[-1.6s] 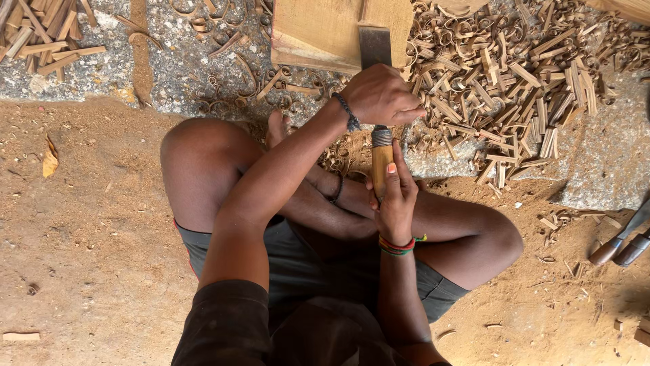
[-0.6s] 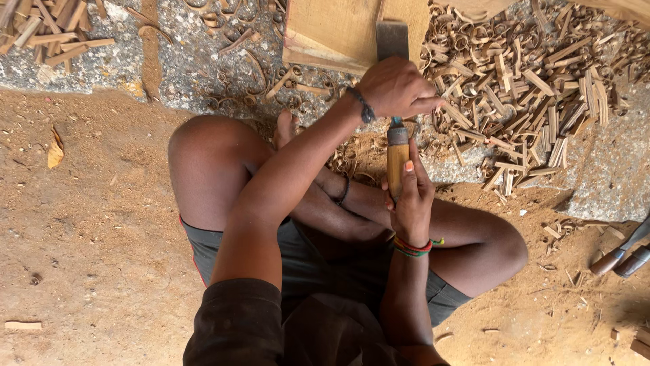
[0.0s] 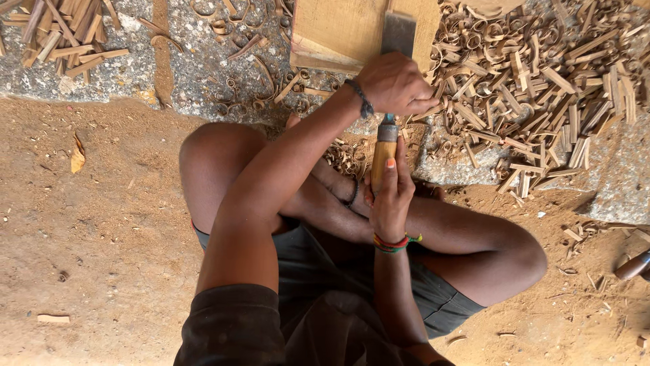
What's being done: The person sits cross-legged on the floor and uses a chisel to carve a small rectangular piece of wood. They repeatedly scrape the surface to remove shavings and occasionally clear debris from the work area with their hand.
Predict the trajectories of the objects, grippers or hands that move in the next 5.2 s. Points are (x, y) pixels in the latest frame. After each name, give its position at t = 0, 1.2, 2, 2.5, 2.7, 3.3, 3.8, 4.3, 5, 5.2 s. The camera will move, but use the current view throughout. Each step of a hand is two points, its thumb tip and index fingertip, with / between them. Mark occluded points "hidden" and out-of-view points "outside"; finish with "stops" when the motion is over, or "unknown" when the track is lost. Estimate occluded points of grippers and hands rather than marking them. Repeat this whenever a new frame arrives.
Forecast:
wide chisel with wooden handle: (390, 108) (416, 86) (407, 134) (408, 140) (413, 143) (394, 131) (391, 126) (396, 123) (392, 103) (396, 93)
left hand: (436, 103)/(403, 102) (434, 112)/(418, 99) (385, 30)/(378, 7) (386, 31)/outside (429, 73)/(434, 13) (439, 138)/(407, 129) (443, 125)/(419, 124) (444, 115)/(412, 114) (445, 100)/(409, 97) (451, 96)/(412, 91)
right hand: (393, 158)/(400, 134) (416, 149)/(421, 121) (393, 181)/(399, 163) (403, 191)/(392, 186) (410, 194)/(393, 191) (392, 186)/(376, 192) (389, 183)/(374, 184) (389, 176)/(378, 180) (381, 156)/(371, 162) (384, 147)/(374, 156)

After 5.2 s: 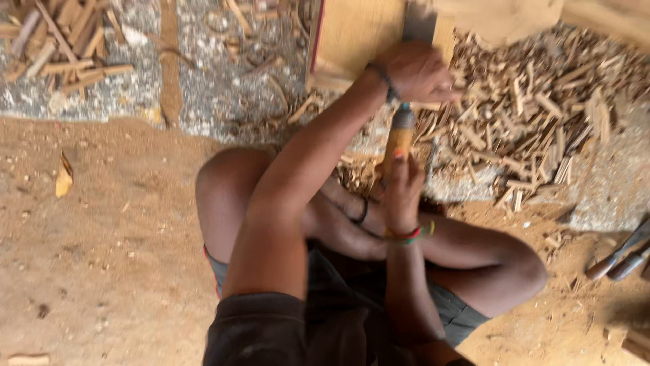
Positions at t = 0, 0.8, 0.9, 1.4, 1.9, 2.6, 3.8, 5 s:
wide chisel with wooden handle: (406, 99) (489, 132) (468, 148) (447, 154) (431, 141) (413, 132) (422, 103) (421, 137)
left hand: (457, 101)/(419, 96) (423, 97)/(420, 89) (411, 63)/(409, 47) (396, 41)/(391, 16) (438, 72)/(442, 15) (456, 131)/(420, 124) (473, 112)/(439, 92) (465, 137)/(432, 131)
right hand: (400, 153)/(387, 161) (472, 184)/(452, 186) (458, 198)/(440, 201) (443, 205)/(422, 207) (433, 194)/(412, 196) (428, 187)/(406, 186) (423, 160)/(404, 162) (434, 192)/(412, 195)

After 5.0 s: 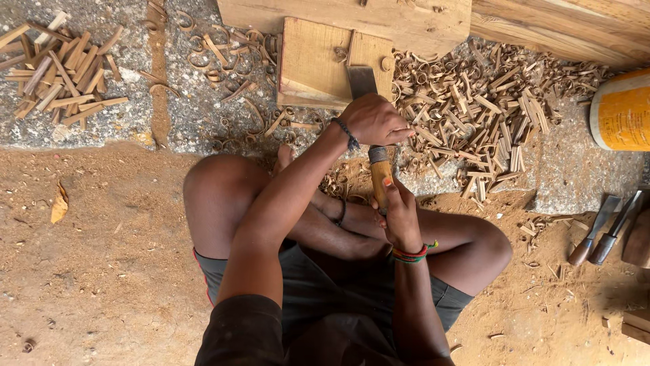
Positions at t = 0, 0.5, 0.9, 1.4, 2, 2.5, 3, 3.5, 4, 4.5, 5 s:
wide chisel with wooden handle: (374, 137) (375, 135) (376, 135) (375, 132) (370, 121) (363, 110) (417, 115) (425, 152) (404, 151) (394, 146) (366, 137)
left hand: (411, 134)/(384, 134) (412, 134)/(389, 134) (411, 134)/(388, 134) (411, 125)/(382, 128) (408, 112)/(378, 116) (401, 111)/(371, 106) (388, 94)/(385, 89) (330, 46)/(314, 44) (341, 81)/(341, 49) (358, 68)/(353, 17) (405, 143)/(414, 107)
right hand: (390, 176)/(374, 185) (390, 176)/(374, 181) (390, 174)/(376, 181) (387, 172)/(374, 181) (378, 158)/(366, 169) (366, 151)/(355, 154) (411, 161)/(397, 162) (422, 194)/(405, 198) (401, 193)/(388, 198) (396, 188)/(380, 195) (374, 176)/(361, 185)

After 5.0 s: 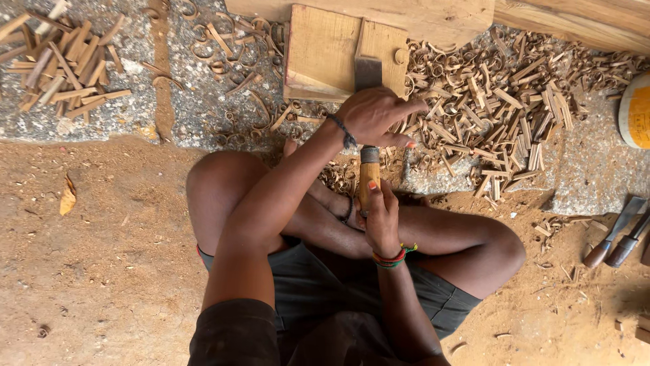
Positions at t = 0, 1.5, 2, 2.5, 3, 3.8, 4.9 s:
wide chisel with wooden handle: (370, 137) (369, 96) (457, 170) (431, 177) (400, 163) (338, 144) (316, 134)
thin dark-edged wood strip: (361, 39) (361, 39) (351, 40) (170, 26) hidden hidden hidden
left hand: (412, 143)/(423, 105) (414, 75)/(411, 50) (354, 67)/(332, 49) (180, 19)/(168, 17) (137, 53)/outside (448, 154)/(458, 145) (461, 140)/(466, 134)
right hand: (376, 180)/(363, 188) (373, 141)/(357, 145) (441, 207)/(425, 208) (420, 213)/(404, 214) (391, 202)/(376, 204) (328, 192)/(334, 176) (304, 196)/(307, 182)

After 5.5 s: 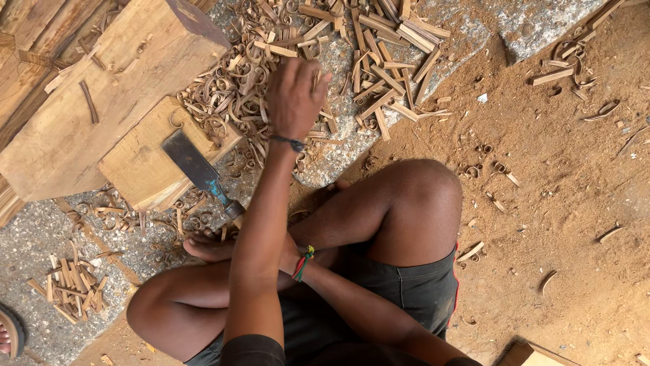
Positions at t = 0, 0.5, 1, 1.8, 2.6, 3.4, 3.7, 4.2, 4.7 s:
wide chisel with wooden handle: (223, 198) (232, 195) (233, 195) (230, 188) (230, 180) (223, 186) (222, 187) (217, 186) (216, 176)
small light brown wood strip: hidden (360, 55) (333, 79) (164, 129) (154, 115) (135, 146) stops
left hand: (327, 77)/(315, 69) (364, 72)/(348, 72) (330, 98)/(321, 96) (180, 136)/(170, 142) (164, 110)/(158, 117) (250, 162)/(242, 174) (250, 158)/(245, 172) (243, 159)/(241, 164) (246, 145)/(238, 157)
right hand: (249, 252)/(251, 236) (263, 256)/(263, 240) (257, 237)/(259, 222) (248, 223)/(257, 223) (246, 215)/(258, 217) (236, 221)/(246, 231) (229, 224)/(245, 230) (218, 227)/(239, 230) (214, 219)/(234, 222)

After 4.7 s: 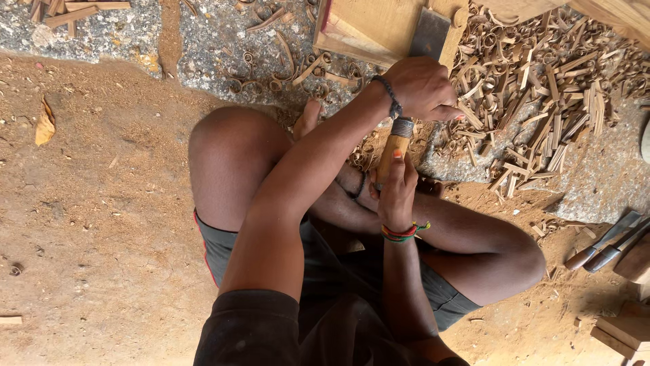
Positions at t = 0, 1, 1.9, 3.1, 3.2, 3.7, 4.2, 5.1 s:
wide chisel with wooden handle: (408, 106) (420, 80) (414, 117) (421, 93) (418, 93) (451, 91) (469, 148) (427, 134)
left hand: (458, 118)/(423, 107) (475, 92)/(440, 79) (460, 125)/(432, 114) (472, 75)/(443, 75) (472, 73)/(441, 74) (443, 74)/(426, 68) (410, 44)/(412, 15) (453, 75)/(475, 16)
right hand: (403, 152)/(384, 159) (414, 123)/(397, 133) (413, 169)/(395, 166) (415, 137)/(399, 143) (411, 134)/(395, 146) (439, 139)/(421, 136) (456, 189)/(434, 188) (426, 178)/(405, 177)

